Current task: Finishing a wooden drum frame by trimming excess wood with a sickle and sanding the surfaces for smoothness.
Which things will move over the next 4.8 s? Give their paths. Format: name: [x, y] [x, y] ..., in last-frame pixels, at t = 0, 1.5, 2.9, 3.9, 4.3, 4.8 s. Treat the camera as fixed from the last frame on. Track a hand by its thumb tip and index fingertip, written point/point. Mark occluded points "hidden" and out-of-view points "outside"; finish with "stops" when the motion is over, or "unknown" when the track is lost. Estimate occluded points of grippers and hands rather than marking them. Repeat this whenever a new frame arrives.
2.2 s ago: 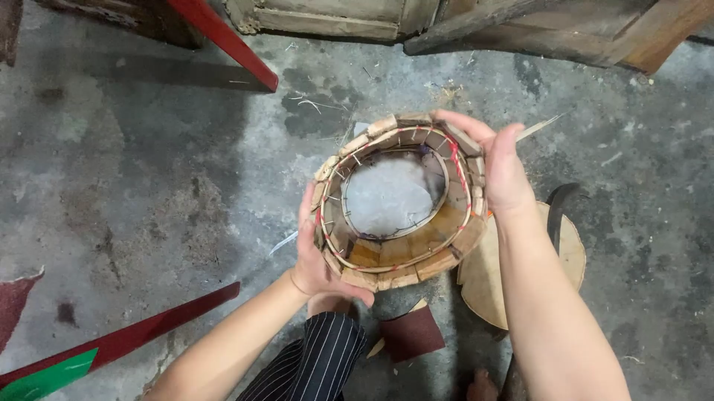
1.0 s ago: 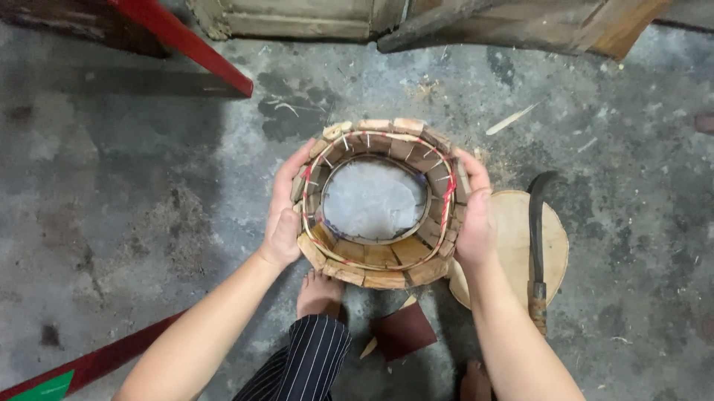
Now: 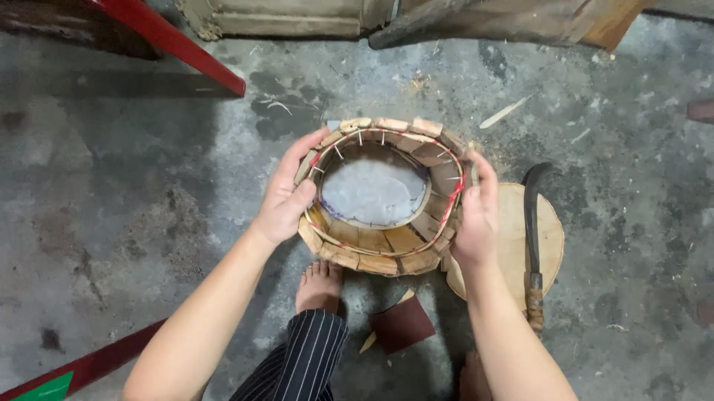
wooden stave drum frame: [383, 196] [381, 236] [382, 251] [400, 248] [401, 249] [388, 247]
curved sickle with wooden handle: [533, 267] [533, 267] [518, 300] [440, 296] [427, 300] [457, 280]
left hand: [312, 178]/[318, 129] [471, 181]/[413, 179] [387, 289]/[388, 249] [383, 304]/[390, 312] [391, 309]/[413, 284] [387, 317]/[396, 289]
right hand: [477, 186]/[472, 152] [455, 242]/[454, 215] [524, 324]/[523, 292] [457, 324]/[462, 293] [440, 325]/[447, 293] [477, 306]/[477, 286]

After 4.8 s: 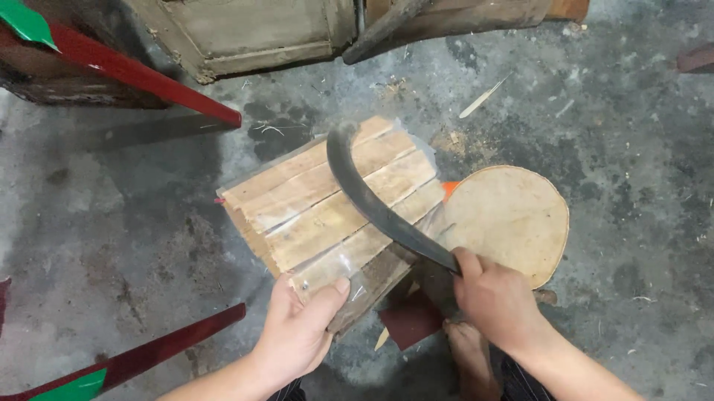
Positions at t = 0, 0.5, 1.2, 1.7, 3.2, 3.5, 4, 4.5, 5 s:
wooden stave drum frame: [339, 221] [337, 221] [333, 225] [328, 229] [328, 229] [327, 234] [326, 229] [321, 237] [315, 236]
curved sickle with wooden handle: [440, 255] [427, 268] [429, 263] [438, 250] [436, 253] [428, 263] [408, 281] [488, 232] [500, 230]
left hand: [344, 281]/[352, 257] [342, 282]/[349, 256] [339, 282]/[346, 260] [338, 284]/[346, 263] [327, 283]/[327, 265] [327, 282]/[322, 269] [322, 286]/[327, 253] [317, 284]/[321, 251] [321, 289]/[324, 249]
right hand: [464, 278]/[461, 258] [450, 290]/[449, 262] [457, 281]/[451, 255] [467, 266]/[466, 256] [454, 276]/[454, 257] [459, 281]/[456, 262] [446, 295]/[439, 276] [496, 252]/[502, 238] [496, 242]/[511, 248]

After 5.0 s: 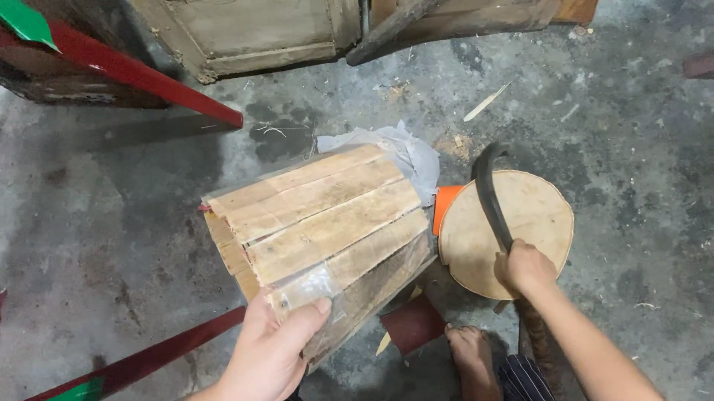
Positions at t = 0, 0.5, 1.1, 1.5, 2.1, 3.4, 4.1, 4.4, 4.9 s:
wooden stave drum frame: [320, 245] [317, 245] [321, 247] [305, 238] [320, 240] [363, 243] [371, 242] [364, 246] [364, 237]
curved sickle with wooden handle: [505, 239] [528, 342] stops
left hand: [327, 300]/[329, 258] [335, 306]/[331, 263] [329, 313]/[331, 274] [320, 307]/[329, 272] [337, 321]/[343, 273] [339, 332]/[346, 280] [234, 324]/[360, 267] [239, 289]/[326, 242] [284, 282]/[333, 262]
right hand: [500, 250]/[515, 256] [399, 223]/[403, 212] [424, 210]/[421, 221] [444, 305]/[444, 308] [400, 250]/[397, 247] [460, 231]/[443, 205] [480, 240]/[459, 197] [469, 241]/[444, 207] [478, 265]/[455, 232]

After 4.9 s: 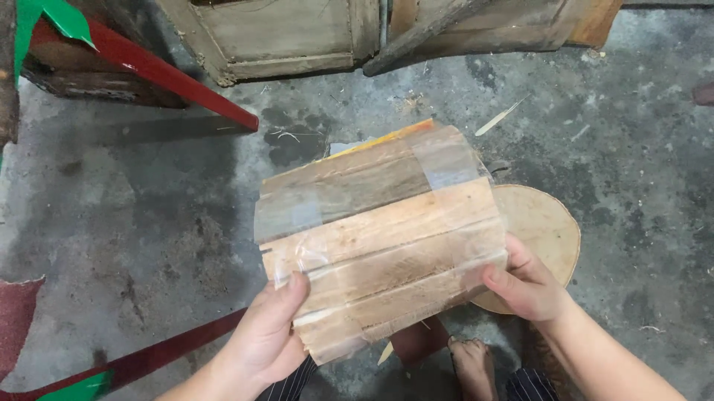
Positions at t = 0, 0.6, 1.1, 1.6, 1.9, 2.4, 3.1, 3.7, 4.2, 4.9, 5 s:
wooden stave drum frame: [379, 239] [379, 231] [315, 223] [324, 222] [331, 228] [331, 229] [334, 239] [330, 255] [326, 242] stops
curved sickle with wooden handle: [537, 351] [537, 351] [507, 259] [517, 239] [435, 308] [423, 297] [433, 295] [453, 280] [415, 305] [425, 306] [439, 279]
left hand: [302, 279]/[348, 263] [309, 284]/[336, 272] [308, 283]/[307, 238] [311, 278]/[309, 242] [317, 274]/[312, 271] [319, 283]/[319, 251] [325, 288]/[325, 263] [306, 294]/[308, 260] [297, 299]/[299, 258] stops
right hand: [490, 273]/[467, 240] [488, 275]/[465, 245] [494, 262]/[519, 262] [512, 250]/[519, 256] [447, 327]/[450, 306] [428, 312]/[442, 297] [436, 310]/[461, 300] [460, 299]/[485, 293] [421, 323]/[444, 304] [426, 323]/[447, 311] [443, 297]/[463, 286]

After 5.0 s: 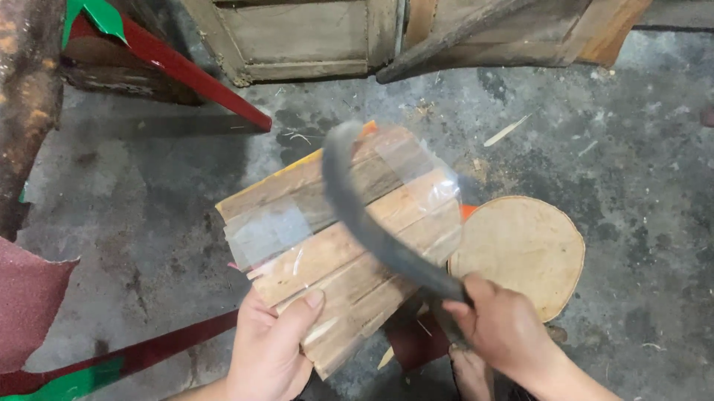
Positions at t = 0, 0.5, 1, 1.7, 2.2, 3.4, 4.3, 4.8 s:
wooden stave drum frame: [345, 244] [349, 243] [345, 244] [348, 246] [350, 245] [336, 248] [360, 266] [398, 356]
curved sickle with wooden handle: [446, 286] [435, 305] [430, 309] [446, 286] [421, 317] [514, 235] outside outside
left hand: [318, 295]/[317, 253] [319, 294]/[317, 252] [321, 295]/[322, 257] [318, 297]/[320, 254] [323, 292]/[327, 256] [315, 291]/[317, 248] [367, 331]/[361, 281] outside/[421, 380]
right hand: [449, 304]/[469, 294] [436, 322]/[459, 311] [434, 325]/[457, 316] [446, 304]/[470, 298] [423, 336]/[449, 325] [504, 247]/[521, 257] [453, 304]/[447, 288] outside

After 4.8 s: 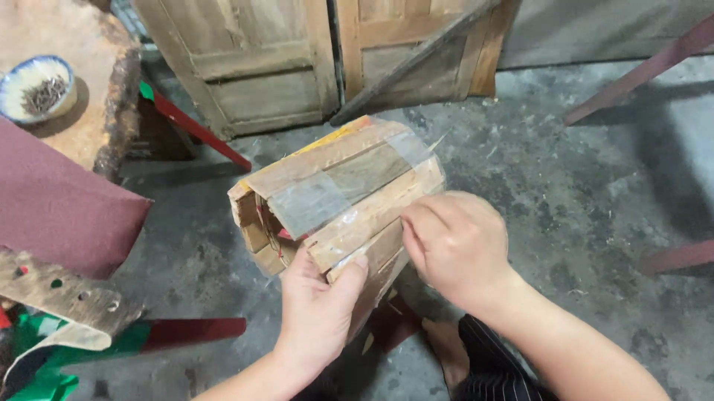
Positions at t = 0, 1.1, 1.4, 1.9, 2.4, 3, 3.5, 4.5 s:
wooden stave drum frame: [337, 217] [348, 174] [350, 178] [350, 173] [348, 179] [348, 183] [361, 182] [381, 175]
left hand: [361, 259]/[352, 232] [353, 234]/[339, 210] [357, 237]/[342, 214] [365, 229]/[356, 204] [359, 233]/[353, 211] [353, 235]/[344, 213] [366, 244]/[360, 224] [316, 169]/[335, 158]
right hand: [409, 213]/[409, 221] [456, 156]/[453, 159] [414, 159]/[410, 155] [391, 183]/[388, 174] [422, 158]/[420, 167] [451, 152]/[444, 166] [455, 146]/[411, 158] [473, 188]/[456, 192]

